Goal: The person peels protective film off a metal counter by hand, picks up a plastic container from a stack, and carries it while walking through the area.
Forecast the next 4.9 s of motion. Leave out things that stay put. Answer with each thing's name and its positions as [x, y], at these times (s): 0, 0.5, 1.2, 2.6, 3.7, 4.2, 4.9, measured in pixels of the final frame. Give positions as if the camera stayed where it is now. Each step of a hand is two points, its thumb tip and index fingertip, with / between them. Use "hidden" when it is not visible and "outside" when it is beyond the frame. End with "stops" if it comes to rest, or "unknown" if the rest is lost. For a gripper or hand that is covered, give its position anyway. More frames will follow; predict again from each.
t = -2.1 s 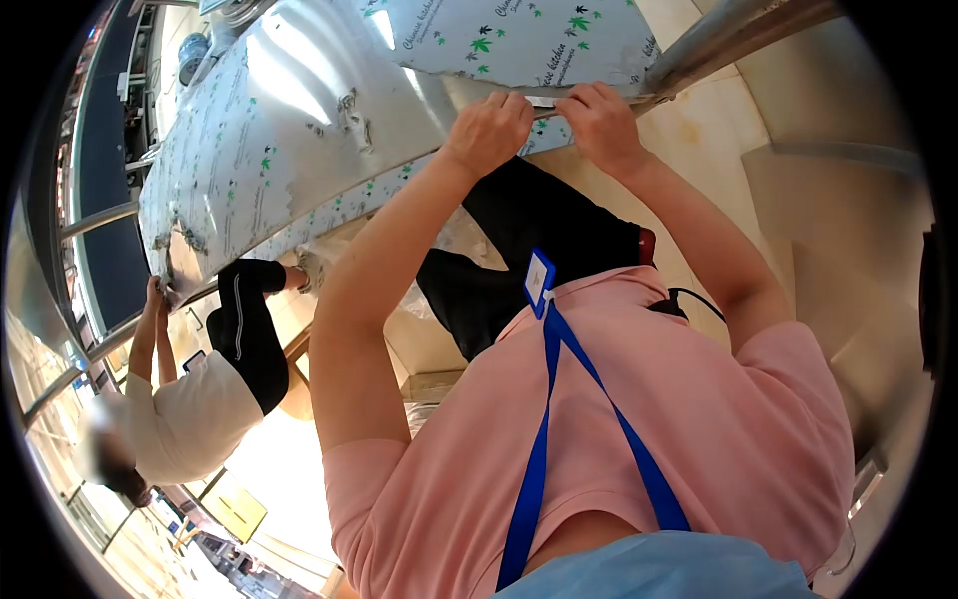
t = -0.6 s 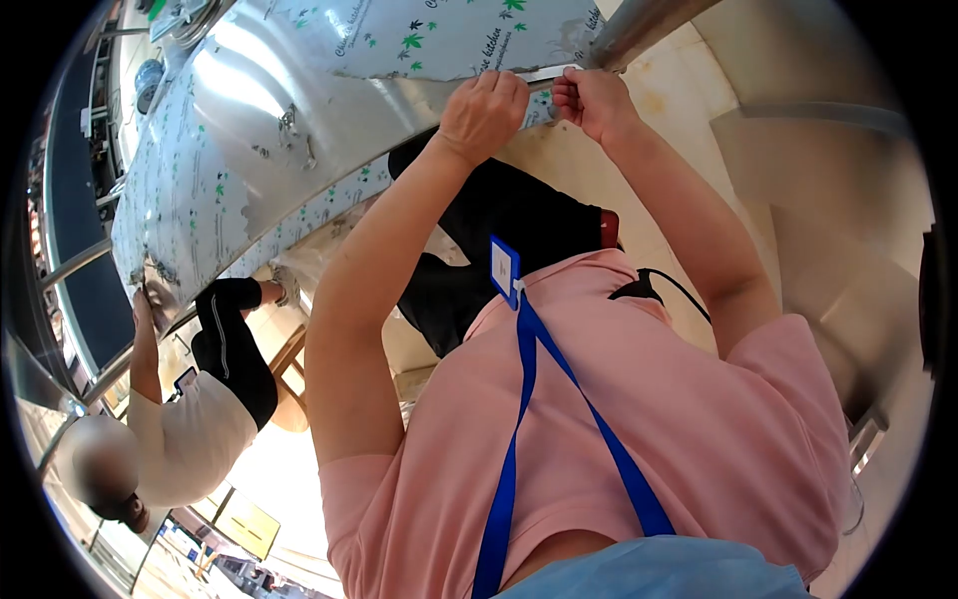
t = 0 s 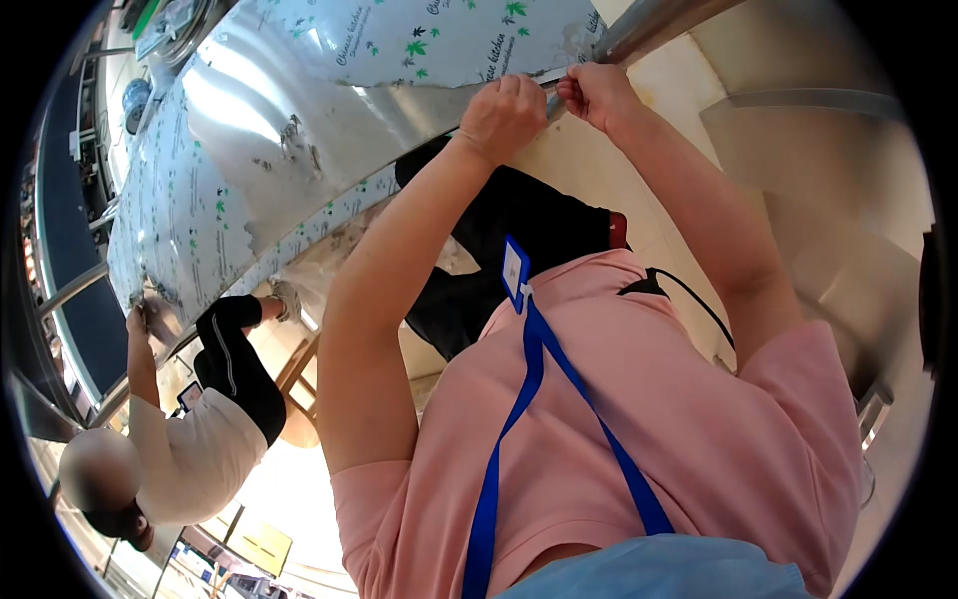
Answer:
thin metal scraper blade: [551, 78] [550, 75] [551, 78] [532, 83] [559, 78] [559, 71] [543, 79]
left hand: [525, 101]/[524, 89] [529, 101]/[525, 92] [526, 101]/[523, 101] [504, 104]/[503, 103] [541, 103]/[536, 103] [540, 97]/[534, 98] [517, 102]/[515, 102]

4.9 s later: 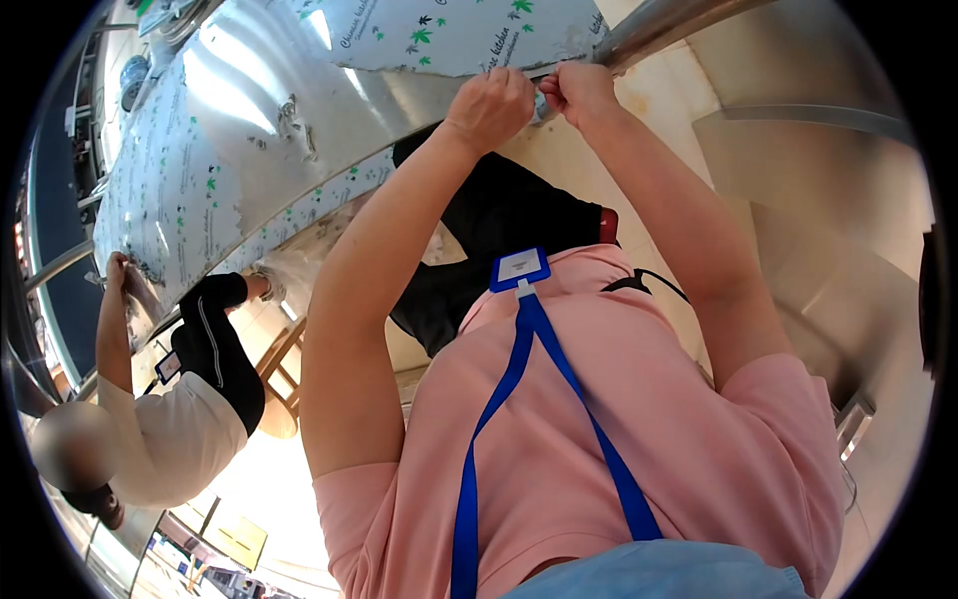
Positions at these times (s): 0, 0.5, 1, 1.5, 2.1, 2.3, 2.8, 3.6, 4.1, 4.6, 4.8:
thin metal scraper blade: [540, 73] [519, 84] [500, 82] [499, 86] [503, 86] [503, 85] [511, 85] [515, 88] [512, 87] [507, 89] [504, 88]
left hand: [514, 93]/[512, 93] [482, 102]/[487, 92] [475, 98]/[482, 110] [465, 80]/[474, 86] [473, 84]/[482, 86] [475, 85]/[483, 86] [473, 84]/[484, 84] [476, 73]/[488, 78] [490, 99]/[500, 88] [485, 107]/[492, 91] [483, 109]/[490, 95]
right hand: [556, 72]/[550, 73] [544, 77]/[541, 85] [533, 86]/[526, 91] [525, 80]/[519, 90] [530, 89]/[524, 96] [529, 87]/[525, 94] [530, 87]/[524, 91] [531, 80]/[524, 89] [524, 78]/[526, 94] [527, 98]/[530, 94] [531, 101]/[521, 88]

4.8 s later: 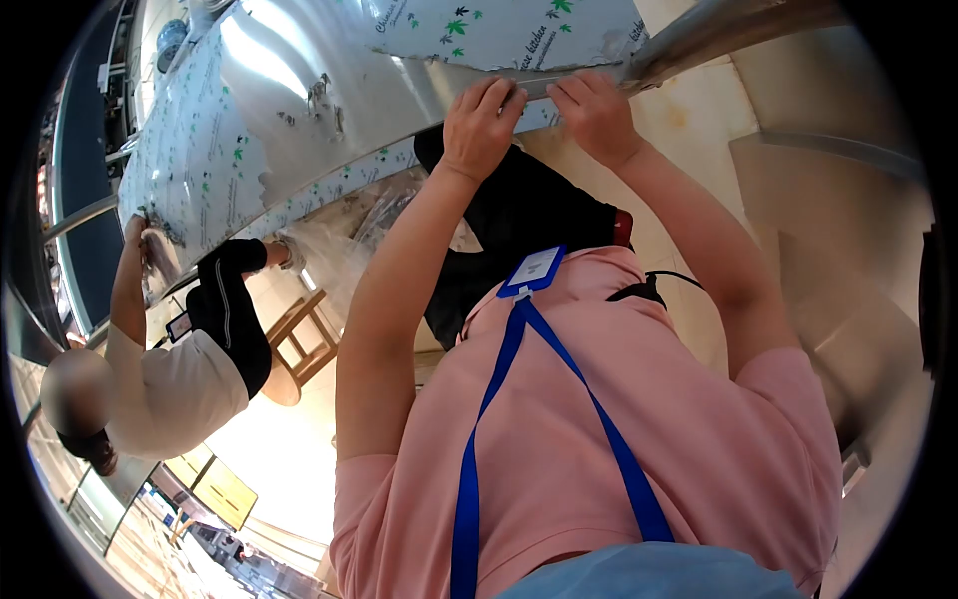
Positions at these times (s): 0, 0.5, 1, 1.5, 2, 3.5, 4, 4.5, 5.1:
thin metal scraper blade: [536, 88] [531, 90] [520, 76] [516, 78] [396, 66] stops
piece of printed protective film: [536, 46] [536, 46] [536, 46] [536, 46] [536, 46] [562, 54] [556, 54] stops
left hand: [513, 108]/[522, 95] [505, 104]/[511, 92] [491, 91]/[499, 78] [484, 97]/[492, 85] [382, 91]/[378, 75] [551, 65]/[543, 59] [550, 64]/[542, 59] [549, 61]/[539, 58] [545, 54]/[537, 52]
right hand: [563, 104]/[554, 90] [564, 94]/[553, 83] [553, 87]/[549, 83] [552, 91]/[547, 83] [560, 64]/[562, 60] [570, 58]/[576, 56] [567, 65]/[572, 62] [564, 61]/[572, 60] [564, 56]/[570, 54]

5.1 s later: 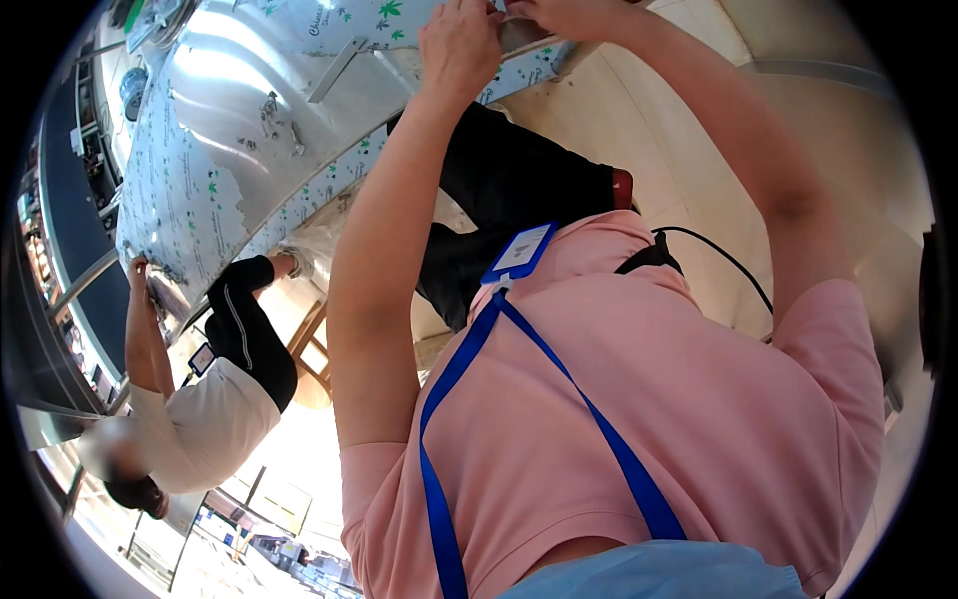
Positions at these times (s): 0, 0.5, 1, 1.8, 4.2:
piece of printed protective film: [498, 9] [500, 4] [494, 4] [491, 4] [445, 2]
left hand: [491, 14]/[481, 13] [492, 19]/[488, 15] [485, 14]/[479, 14] [485, 19]/[477, 14] outside
right hand: [513, 10]/[520, 7] [519, 16]/[523, 13] [515, 10]/[524, 9] [503, 5]/outside outside

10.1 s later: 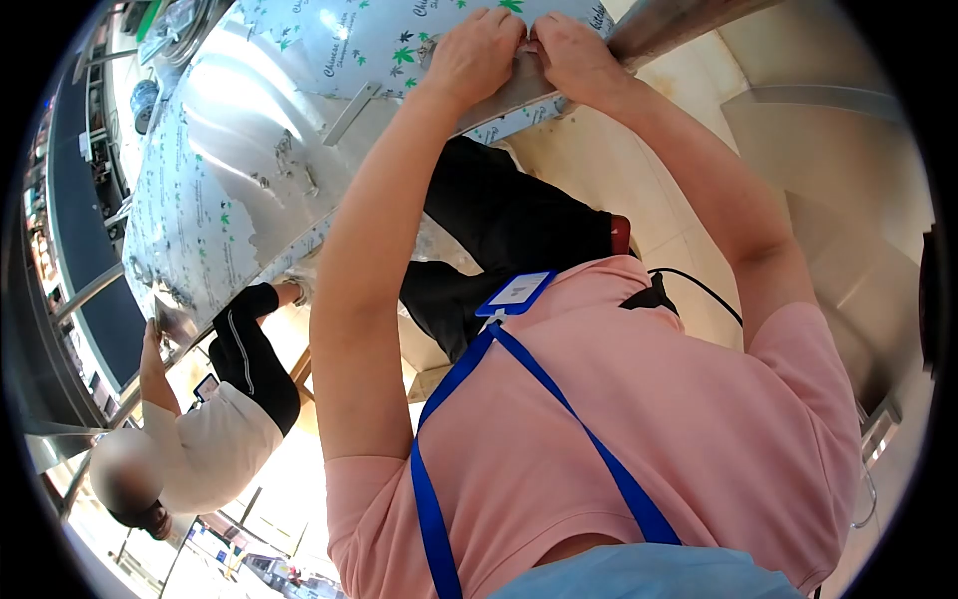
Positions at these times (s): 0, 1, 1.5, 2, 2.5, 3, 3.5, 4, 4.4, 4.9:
piece of printed protective film: [528, 43] [443, 49] [463, 33] [473, 23] [341, 183] [271, 327] [310, 325] hidden hidden hidden
left hand: [516, 46]/[511, 39] [425, 56]/[431, 47] [453, 41]/[445, 38] [460, 21]/[457, 20] [269, 122]/[261, 117] [270, 337]/[264, 336] [294, 329]/[301, 320] [307, 308]/[306, 306] [296, 287]/[289, 284] [434, 144]/[436, 129]
right hand: [533, 44]/[540, 39] [484, 26]/[491, 21] [470, 31]/[483, 26] [486, 28]/[495, 28] [275, 123]/[287, 127] [264, 321]/[265, 317] [302, 250]/[294, 238] [371, 160]/[354, 134] [393, 173]/[369, 160] [485, 125]/[470, 118]

